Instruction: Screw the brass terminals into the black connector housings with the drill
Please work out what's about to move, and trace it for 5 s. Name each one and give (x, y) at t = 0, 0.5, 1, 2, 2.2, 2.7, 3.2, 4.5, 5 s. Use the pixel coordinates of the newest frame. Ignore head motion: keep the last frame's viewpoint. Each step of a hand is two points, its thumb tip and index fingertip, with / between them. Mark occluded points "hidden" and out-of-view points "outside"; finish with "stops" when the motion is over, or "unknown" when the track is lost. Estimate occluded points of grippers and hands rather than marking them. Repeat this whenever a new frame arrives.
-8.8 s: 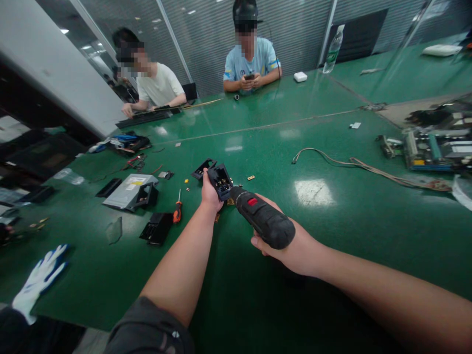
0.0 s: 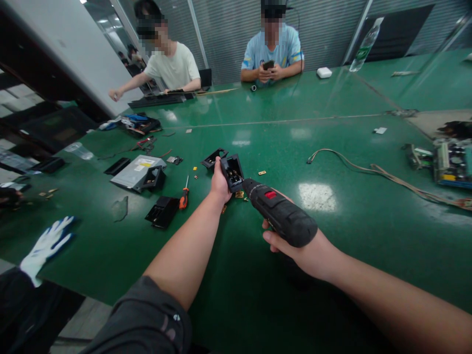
black cordless drill: hidden (279, 218) (280, 229) (282, 221) (282, 223) (282, 222) (283, 221) (287, 218) (288, 221)
left hand: (216, 155)/(234, 161) (212, 154)/(232, 159) (227, 157)/(231, 163) (209, 155)/(229, 159) (211, 154)/(231, 159) (215, 155)/(235, 161) (214, 155)/(235, 161) (214, 154)/(232, 158) (208, 154)/(230, 158)

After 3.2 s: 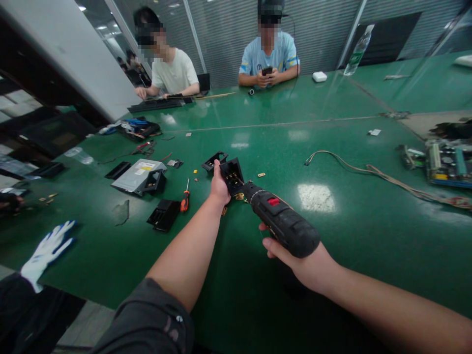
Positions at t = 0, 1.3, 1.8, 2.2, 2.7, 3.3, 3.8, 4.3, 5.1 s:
right hand: (263, 239)/(263, 201) (263, 235)/(263, 212) (263, 237)/(261, 216) (263, 239)/(260, 214) (263, 239)/(263, 218) (263, 238)/(268, 228) (263, 239)/(264, 212) (263, 240)/(263, 210) (261, 243)/(263, 203)

